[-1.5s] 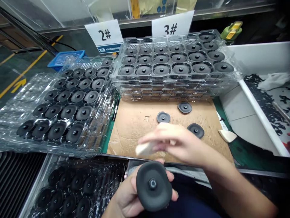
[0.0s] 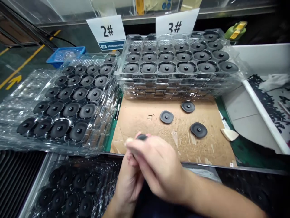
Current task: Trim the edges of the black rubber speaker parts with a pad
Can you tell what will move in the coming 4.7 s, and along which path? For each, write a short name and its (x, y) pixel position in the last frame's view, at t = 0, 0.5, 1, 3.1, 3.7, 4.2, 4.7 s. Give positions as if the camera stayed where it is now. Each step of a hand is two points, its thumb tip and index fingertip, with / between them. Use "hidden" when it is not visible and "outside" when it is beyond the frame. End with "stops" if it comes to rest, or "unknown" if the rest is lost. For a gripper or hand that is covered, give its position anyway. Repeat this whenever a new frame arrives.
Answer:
black rubber speaker part: (142, 139) (154, 155) (157, 152) hidden hidden (160, 169) (149, 155)
cream wedge-shaped pad: (132, 146) (168, 158) (172, 164) (159, 155) (165, 160) (156, 148) (148, 138)
left hand: (138, 153)/(139, 137) (148, 159)/(146, 139) (149, 154)/(149, 137) unknown
right hand: (145, 158)/(133, 146) (176, 167)/(163, 157) (185, 170)/(173, 156) (178, 157)/(159, 154) (190, 166)/(170, 158) (168, 157)/(153, 156) (165, 142)/(148, 140)

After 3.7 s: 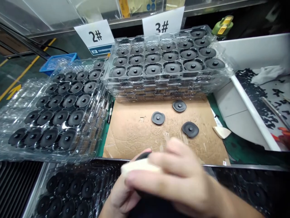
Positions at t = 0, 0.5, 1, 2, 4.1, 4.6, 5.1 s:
black rubber speaker part: hidden (141, 174) (132, 160) (125, 163) (133, 155) (136, 162) (137, 158)
cream wedge-shaped pad: (136, 168) (130, 155) (125, 144) (118, 174) (127, 166) (146, 152) (118, 168)
right hand: (161, 172)/(140, 166) (145, 163)/(131, 162) (141, 147)/(124, 147) (135, 181)/(118, 168) (139, 178)/(125, 164) (153, 167)/(139, 154) (133, 166)/(119, 165)

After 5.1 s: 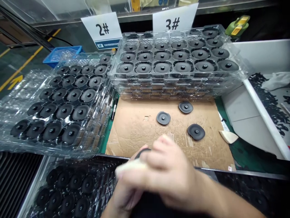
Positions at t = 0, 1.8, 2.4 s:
black rubber speaker part: (144, 159) hidden (126, 164)
cream wedge-shaped pad: (128, 168) (122, 163) (141, 136)
right hand: (146, 168)/(130, 165) (133, 159)/(119, 161) (154, 143)/(147, 138)

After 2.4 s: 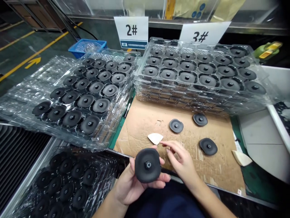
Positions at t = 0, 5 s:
black rubber speaker part: (148, 165) outside
left hand: (134, 158)/(154, 148) outside
right hand: (168, 149)/(161, 142) outside

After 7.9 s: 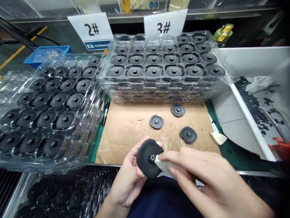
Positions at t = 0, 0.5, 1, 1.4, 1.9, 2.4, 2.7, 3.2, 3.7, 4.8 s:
black rubber speaker part: (151, 158) (161, 181) (140, 151) (130, 143) (128, 148) (129, 145) (137, 150) (135, 150) (133, 146) (129, 156)
cream wedge-shaped pad: (164, 166) (151, 162) (154, 140) (149, 144) (125, 159) (116, 145) (150, 149) (150, 150) (137, 162) (126, 165)
left hand: (150, 172)/(149, 141) (158, 160)/(173, 173) (132, 154)/(138, 138) (121, 145)/(126, 133) (126, 154)/(128, 136) (127, 159)/(129, 138) (128, 158)/(131, 134) (133, 154)/(130, 136) (127, 148)/(125, 133) (128, 155)/(131, 139)
right hand: (174, 173)/(159, 162) (159, 163)/(145, 165) (158, 146)/(152, 137) (151, 146)/(145, 140) (129, 158)/(118, 147) (133, 162)/(119, 149) (160, 166)/(149, 154) (157, 163)/(145, 153) (149, 156)/(139, 148) (137, 168)/(123, 160)

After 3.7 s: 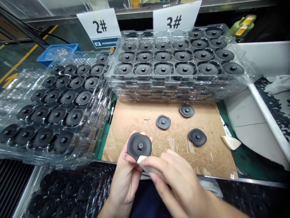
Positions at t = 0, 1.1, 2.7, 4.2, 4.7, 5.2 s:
black rubber speaker part: (140, 147) (137, 157) (145, 198) (128, 195) (137, 191) (146, 184)
cream wedge-shaped pad: (146, 164) (135, 167) outside (100, 196) (161, 152) (139, 170)
left hand: (134, 148)/(132, 132) (136, 156)/(138, 140) (138, 195)/(147, 164) (114, 199)/(133, 165) (120, 201)/(143, 164) (139, 185)/(144, 156)
right hand: (158, 159)/(147, 150) (147, 171)/(132, 161) outside (131, 186)/(109, 185) (167, 158)/(158, 150) (164, 197)/(145, 178)

